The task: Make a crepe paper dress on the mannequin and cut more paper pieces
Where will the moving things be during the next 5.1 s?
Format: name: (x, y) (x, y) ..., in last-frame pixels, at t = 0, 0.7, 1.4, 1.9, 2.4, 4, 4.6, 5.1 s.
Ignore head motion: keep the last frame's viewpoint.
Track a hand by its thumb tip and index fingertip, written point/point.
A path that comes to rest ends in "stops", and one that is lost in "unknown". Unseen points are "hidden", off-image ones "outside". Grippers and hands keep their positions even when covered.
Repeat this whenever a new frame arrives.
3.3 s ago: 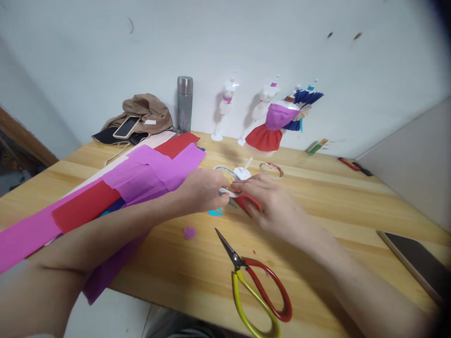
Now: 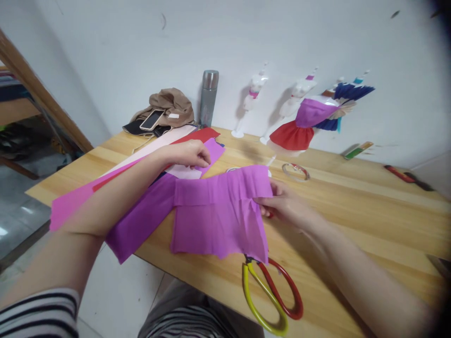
short folded purple crepe paper sheet: (221, 212) (293, 217) (270, 202) (285, 188) (273, 176) (253, 160) (260, 161) (257, 159)
left hand: (206, 169)/(207, 169) (259, 178)/(266, 170) (254, 179)/(242, 177) (228, 163)/(225, 162) (225, 132)/(221, 130) (220, 135)/(217, 137) (237, 135)/(233, 134) (230, 132)/(227, 132)
right hand: (249, 199)/(257, 194) (299, 191)/(296, 170) (293, 172)/(292, 168) (318, 161)/(316, 162) unknown

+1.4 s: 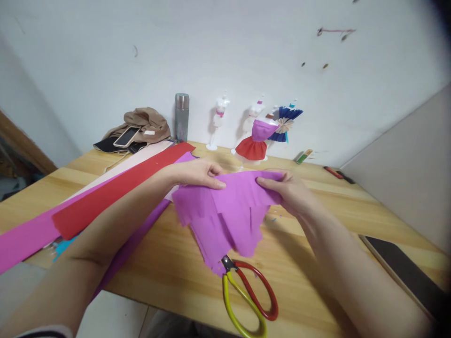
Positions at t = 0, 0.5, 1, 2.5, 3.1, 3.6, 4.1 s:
short folded purple crepe paper sheet: (227, 211) (240, 197) (234, 187) (216, 186) (225, 183) (220, 182) (213, 176)
left hand: (223, 191)/(214, 190) (201, 177)/(199, 176) (197, 149)/(193, 148) (194, 152)/(191, 153) (210, 151)/(205, 149) (203, 148)/(200, 148) (193, 139)/(190, 140)
right hand: (253, 181)/(254, 177) (272, 170)/(271, 171) unknown

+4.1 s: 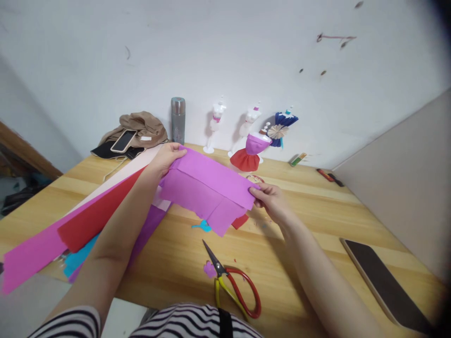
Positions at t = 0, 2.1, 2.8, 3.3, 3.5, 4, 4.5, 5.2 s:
short folded purple crepe paper sheet: (208, 189) (216, 181) (226, 178) (208, 173) (211, 191) (187, 209) (196, 222) (196, 222)
small mannequin in purple and red dress: (247, 157) (247, 157) (247, 157) (247, 157) (247, 157) (247, 157) (242, 155) (243, 143)
left hand: (189, 152)/(187, 152) (173, 147)/(170, 151) (192, 150)/(185, 152) (178, 142)/(172, 146) (160, 143)/(153, 147) (175, 167)/(172, 168) (194, 165)/(191, 170) (215, 166)/(217, 162)
right hand: (247, 189)/(253, 198) (263, 183)/(266, 186) (280, 177)/(283, 177) (253, 204)/(252, 206) (255, 214)/(248, 217) (244, 185)/(243, 179) (226, 181)/(228, 176) (220, 174)/(227, 185)

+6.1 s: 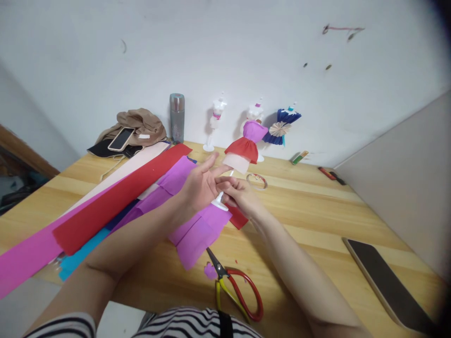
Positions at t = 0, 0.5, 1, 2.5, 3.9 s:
short folded purple crepe paper sheet: (196, 228) (196, 228) (188, 213) (187, 213) (239, 203)
small mannequin in purple and red dress: (242, 151) (247, 151) (253, 156) stops
left hand: (214, 159)/(221, 154) (220, 161)/(226, 162) (175, 174)/(176, 172) (173, 175)/(175, 176) (209, 171)/(210, 168)
right hand: (217, 184)/(224, 193) (221, 181)/(226, 189) (229, 178)/(230, 184) (228, 209)/(232, 207) (275, 189)/(276, 191)

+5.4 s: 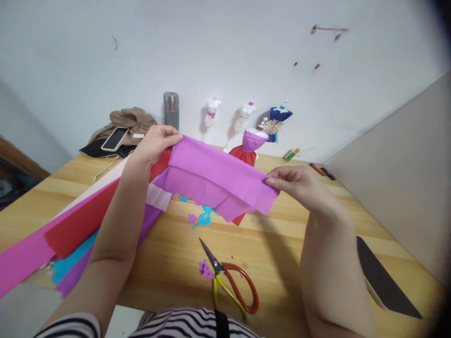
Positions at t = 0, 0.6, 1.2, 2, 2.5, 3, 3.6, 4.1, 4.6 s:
short folded purple crepe paper sheet: (220, 178) (214, 177) (230, 166) (226, 164) (227, 167) (228, 173) (228, 175) (228, 180) (229, 169)
left hand: (184, 139)/(180, 141) (179, 134)/(175, 137) (180, 137)/(179, 138) (176, 135)/(174, 137) (176, 133)/(170, 142) (184, 132)/(174, 144) (183, 139)/(171, 149) (185, 139)/(173, 150) (190, 141)/(186, 149)
right hand: (262, 180)/(267, 188) (258, 182)/(261, 187) (283, 166)/(282, 160) (283, 163)/(284, 165) (283, 164)/(285, 172) (283, 171)/(288, 177) (280, 173)/(287, 183) (281, 175)/(283, 174) (282, 161)/(285, 159)

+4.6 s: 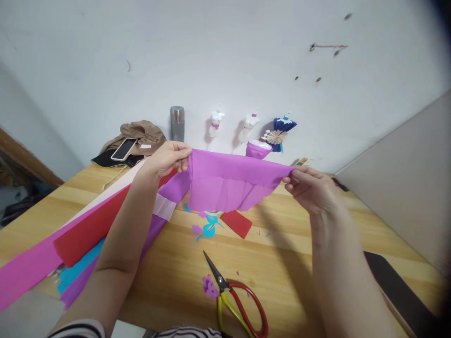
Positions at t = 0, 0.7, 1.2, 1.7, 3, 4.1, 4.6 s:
left hand: (194, 153)/(191, 160) (195, 146)/(192, 152) (202, 151)/(200, 150) (199, 152)/(199, 151) (211, 161)/(206, 163) (212, 155)/(198, 164) (213, 152)/(198, 164)
right hand: (288, 173)/(290, 171) (288, 168)/(293, 169) (290, 166)/(292, 169) (288, 170)/(291, 169) (286, 174)/(286, 172) (278, 173)/(279, 176) (275, 172)/(276, 178)

